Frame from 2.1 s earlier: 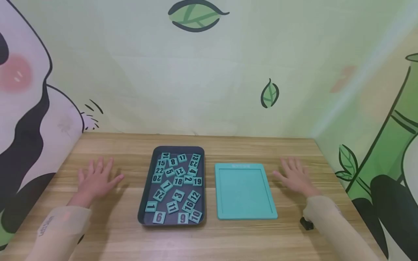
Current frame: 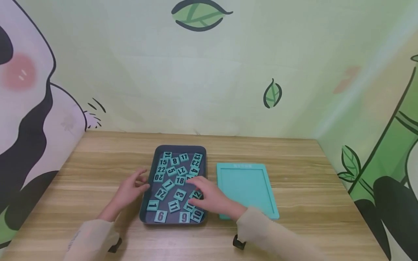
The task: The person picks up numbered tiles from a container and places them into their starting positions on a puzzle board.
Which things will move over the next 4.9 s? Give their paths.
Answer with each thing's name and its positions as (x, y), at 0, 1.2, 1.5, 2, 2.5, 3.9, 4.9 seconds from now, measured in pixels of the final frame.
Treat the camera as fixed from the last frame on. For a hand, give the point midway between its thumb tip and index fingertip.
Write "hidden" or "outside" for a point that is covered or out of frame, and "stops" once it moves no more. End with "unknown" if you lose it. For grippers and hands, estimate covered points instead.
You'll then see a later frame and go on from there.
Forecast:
teal number 1 tile: (153, 205) (153, 205) (152, 205) (152, 206) (159, 206) (181, 196) (223, 169)
right hand: (186, 186) (158, 198) (155, 199) (154, 200) (161, 198) (181, 191) (217, 166)

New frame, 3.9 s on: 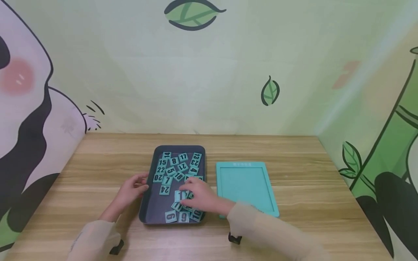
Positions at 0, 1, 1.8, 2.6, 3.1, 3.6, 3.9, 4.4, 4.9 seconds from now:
teal number 1 tile: (180, 196) (222, 168) (224, 171) hidden hidden (224, 171) stops
right hand: (179, 191) (217, 165) (220, 168) (215, 158) (198, 159) (187, 174) (187, 175) stops

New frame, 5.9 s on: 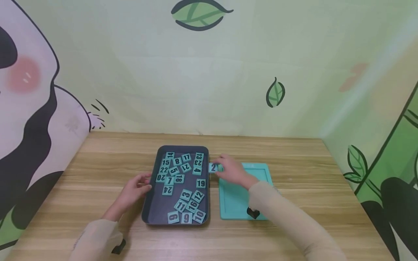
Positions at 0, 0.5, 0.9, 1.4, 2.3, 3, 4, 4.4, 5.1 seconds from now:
teal number 2 tile: (213, 167) (234, 169) (236, 173) (235, 172) hidden hidden (235, 171) stops
right hand: (211, 165) (230, 166) (232, 169) (231, 169) (216, 161) (202, 155) (195, 161) (193, 163) (184, 178)

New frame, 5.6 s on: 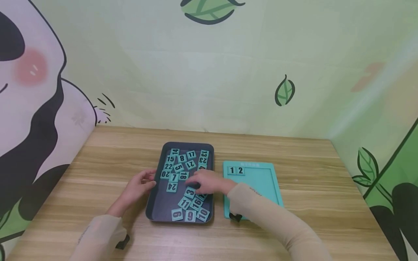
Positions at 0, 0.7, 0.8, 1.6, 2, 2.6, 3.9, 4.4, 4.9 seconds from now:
teal number 3 tile: (190, 192) (186, 192) (186, 191) (191, 177) (212, 164) (247, 167) hidden (249, 171) (249, 171)
right hand: (189, 184) (185, 185) (184, 185) (190, 173) (211, 161) (242, 165) (226, 161) (205, 163) (199, 165)

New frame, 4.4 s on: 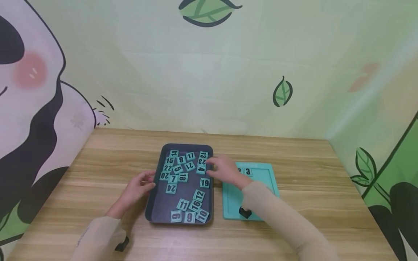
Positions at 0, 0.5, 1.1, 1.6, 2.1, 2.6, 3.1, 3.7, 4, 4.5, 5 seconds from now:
teal number 4 tile: (201, 170) (201, 169) (199, 172) (198, 174) (196, 174) (197, 171) (214, 166) (242, 165) (254, 168) (258, 172) (257, 172)
right hand: (204, 164) (198, 166) (195, 169) (195, 169) (194, 170) (195, 167) (211, 162) (235, 162) (247, 164) (252, 168) (251, 169)

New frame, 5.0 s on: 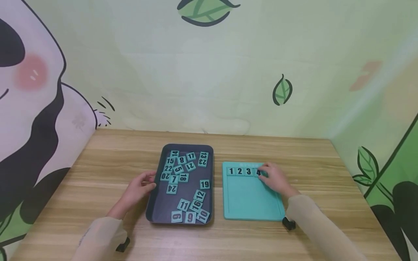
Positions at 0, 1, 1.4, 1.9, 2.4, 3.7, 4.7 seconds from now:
right hand: (251, 169) (240, 164) (231, 165) (219, 165) (198, 160) (175, 166) (179, 169)

